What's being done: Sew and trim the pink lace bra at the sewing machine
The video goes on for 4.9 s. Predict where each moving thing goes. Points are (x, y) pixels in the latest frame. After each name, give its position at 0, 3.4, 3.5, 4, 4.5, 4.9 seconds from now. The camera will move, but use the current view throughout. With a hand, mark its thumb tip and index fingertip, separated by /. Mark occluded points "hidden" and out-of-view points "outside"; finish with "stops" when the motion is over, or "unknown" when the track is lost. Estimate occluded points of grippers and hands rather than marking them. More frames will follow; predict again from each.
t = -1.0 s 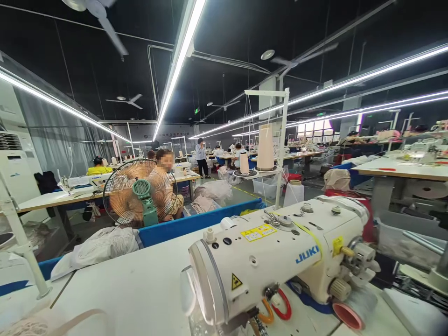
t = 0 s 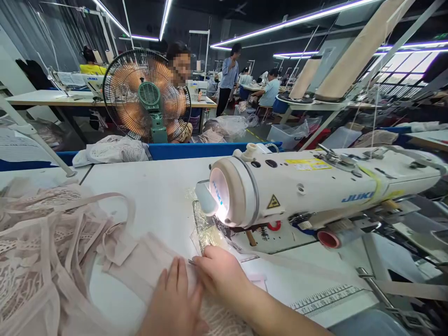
pink lace bra being sewn: (193, 303) (186, 294) (192, 304) (203, 318) (204, 319) (210, 322)
small metal thread snips: (193, 262) (198, 264) (198, 260) (193, 264) (206, 271) hidden
right hand: (202, 268)/(204, 277) (209, 265)/(203, 269) (208, 265)/(202, 269) (204, 268)/(200, 276) (221, 279)/(219, 288) (220, 279)/(218, 287)

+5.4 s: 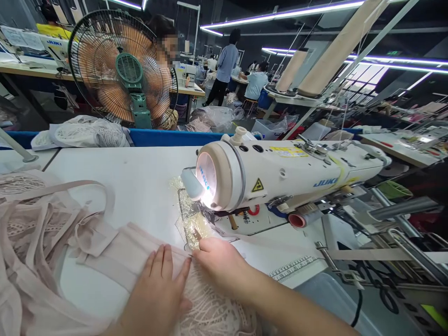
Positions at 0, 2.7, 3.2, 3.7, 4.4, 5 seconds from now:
pink lace bra being sewn: (195, 299) (166, 266) (162, 254) (187, 288) (200, 330) (202, 328)
right hand: (207, 262)/(205, 268) (199, 266)/(199, 270) (194, 262)/(188, 259) (198, 259)/(198, 266) (192, 263)/(188, 267) (196, 264)/(191, 268)

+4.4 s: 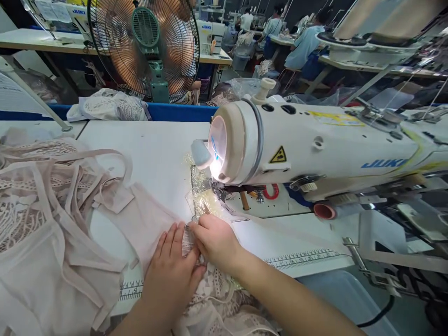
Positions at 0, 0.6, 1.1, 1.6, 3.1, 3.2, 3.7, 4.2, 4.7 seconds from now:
pink lace bra being sewn: (199, 285) (202, 284) (203, 283) (204, 279) (214, 291) (215, 292) (216, 294) (217, 293) (214, 294)
left hand: (202, 260)/(199, 241) (202, 260)/(199, 238) (201, 261)/(204, 238) (197, 259)/(204, 238) (210, 273)/(216, 247) (210, 273)/(216, 246) (209, 272)/(216, 247) (216, 278)/(219, 249) (222, 281)/(228, 252)
right hand: (198, 231)/(194, 234) (201, 233)/(196, 235) (210, 238)/(208, 243) (232, 246)/(229, 253) (223, 249)/(218, 249) (229, 251)/(223, 252) (226, 247)/(220, 248) (244, 250)/(237, 251) (231, 249)/(225, 249)

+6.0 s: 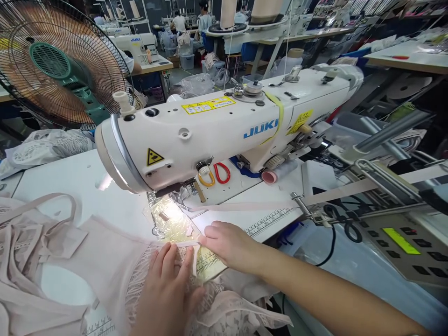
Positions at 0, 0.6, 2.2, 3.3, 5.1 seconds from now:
pink lace bra being sewn: (196, 299) (190, 302) (162, 283) (177, 284) (179, 295)
pink elastic strip offcut: (190, 244) (191, 244) hidden (242, 261) (223, 253)
left hand: (193, 279)/(192, 250) (195, 284)/(191, 253) (167, 289)/(157, 260) (165, 252)/(141, 224) (162, 251)/(159, 227)

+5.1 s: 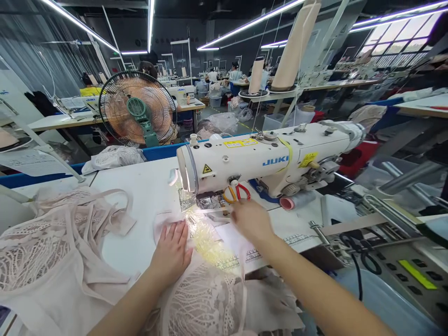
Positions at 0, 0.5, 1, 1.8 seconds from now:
pink lace bra being sewn: (199, 289) (202, 302) (201, 283) (202, 283)
small metal thread snips: (223, 215) (267, 251) (329, 300) (261, 208)
left hand: (189, 248)/(188, 227) (190, 247)/(185, 226) (184, 249)/(178, 228) (191, 263)/(186, 240)

